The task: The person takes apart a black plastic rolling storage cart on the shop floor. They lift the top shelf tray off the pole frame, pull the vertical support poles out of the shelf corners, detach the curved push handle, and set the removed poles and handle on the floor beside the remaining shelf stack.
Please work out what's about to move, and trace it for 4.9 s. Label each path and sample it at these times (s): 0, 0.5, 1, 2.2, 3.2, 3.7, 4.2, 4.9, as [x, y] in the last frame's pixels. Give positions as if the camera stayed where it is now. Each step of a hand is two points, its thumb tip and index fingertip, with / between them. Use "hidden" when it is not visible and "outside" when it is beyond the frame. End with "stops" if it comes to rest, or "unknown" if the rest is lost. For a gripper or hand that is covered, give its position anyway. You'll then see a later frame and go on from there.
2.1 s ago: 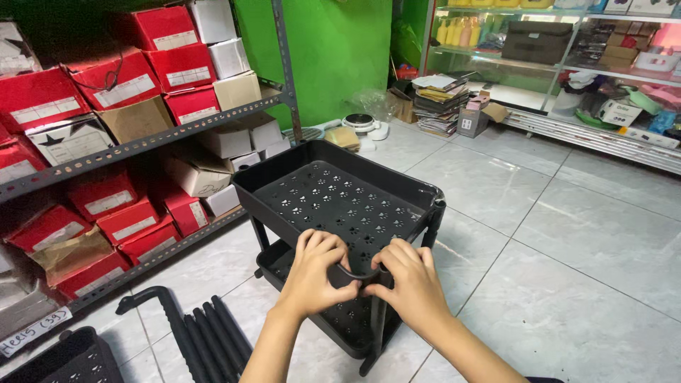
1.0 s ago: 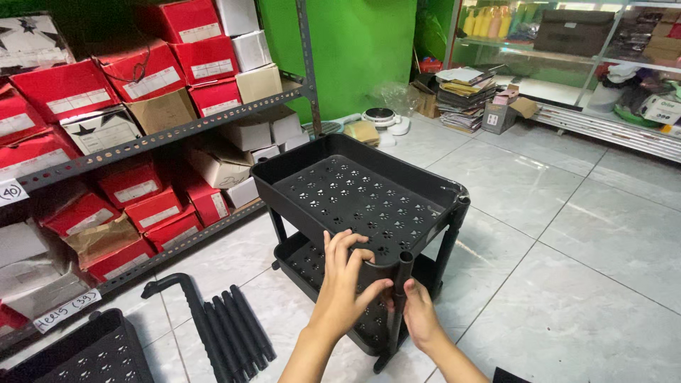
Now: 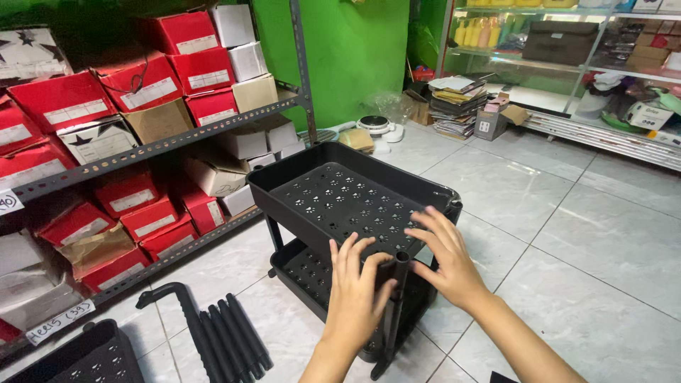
black rolling cart frame with poles: [351, 289] [351, 293] [359, 304] [360, 306] stops
left hand: [394, 283]/[386, 258] [369, 286]/[361, 268] [333, 287]/[327, 269] [360, 267]/[364, 251] [396, 272]/[392, 256] [391, 269]/[392, 256] [386, 265]/[385, 250] [381, 270]/[379, 254]
right hand: [413, 262]/[412, 234] [393, 263]/[400, 245] [359, 271]/[377, 258] [396, 264]/[416, 255] [421, 286]/[434, 264] [418, 283]/[399, 282] [426, 271]/[398, 288] [424, 251]/[414, 214]

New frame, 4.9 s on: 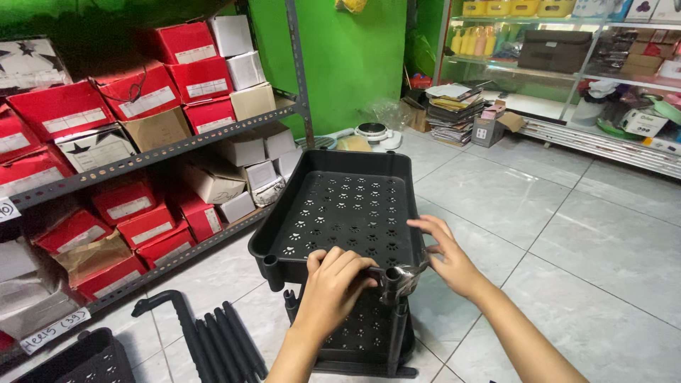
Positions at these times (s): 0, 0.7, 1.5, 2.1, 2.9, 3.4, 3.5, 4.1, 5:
black plastic shelf tray with paw-print holes: [344, 216] [340, 218] [359, 222] [363, 222] [374, 221] [368, 226] [367, 226] [369, 224] [361, 233]
black rolling cart frame with poles: [354, 322] [348, 331] [353, 324] [361, 321] [371, 316] [370, 313] [370, 313] [368, 317] [368, 321]
left hand: [375, 281]/[372, 265] [399, 310]/[381, 274] [355, 315]/[351, 288] [383, 311]/[384, 286] [343, 304]/[340, 284] [379, 287]/[381, 255] [378, 285]/[382, 253] [344, 288]/[353, 264] [413, 270]/[413, 258]
right hand: [419, 260]/[408, 223] [415, 276]/[413, 245] [394, 296]/[402, 265] [415, 261]/[420, 241] [383, 274]/[399, 257] [403, 262]/[410, 241] [409, 257]/[417, 238] [386, 270]/[402, 258] [424, 270]/[440, 254]

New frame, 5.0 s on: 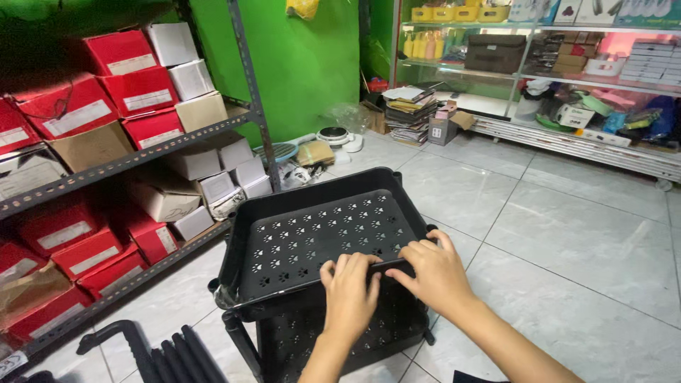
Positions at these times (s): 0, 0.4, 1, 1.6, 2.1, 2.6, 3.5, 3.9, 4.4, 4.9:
black rolling cart frame with poles: [335, 333] [341, 333] [328, 327] [324, 326] [329, 325] [327, 322] [318, 324] [318, 324] [324, 323] [330, 320]
left hand: [379, 276]/[378, 264] [369, 284]/[365, 273] [339, 291]/[325, 282] [399, 295]/[379, 285] [396, 298]/[376, 293] [365, 308]/[340, 301] [362, 298]/[319, 303] [360, 292]/[318, 295] [357, 293]/[316, 297] [358, 290]/[346, 276]
right hand: [390, 275]/[404, 257] [380, 283]/[393, 271] [353, 292]/[347, 279] [412, 266]/[402, 258] [408, 271]/[398, 275] [383, 293]/[378, 292] [375, 293]/[354, 308] [375, 294]/[357, 322] [433, 254]/[431, 246] [420, 250]/[421, 244]

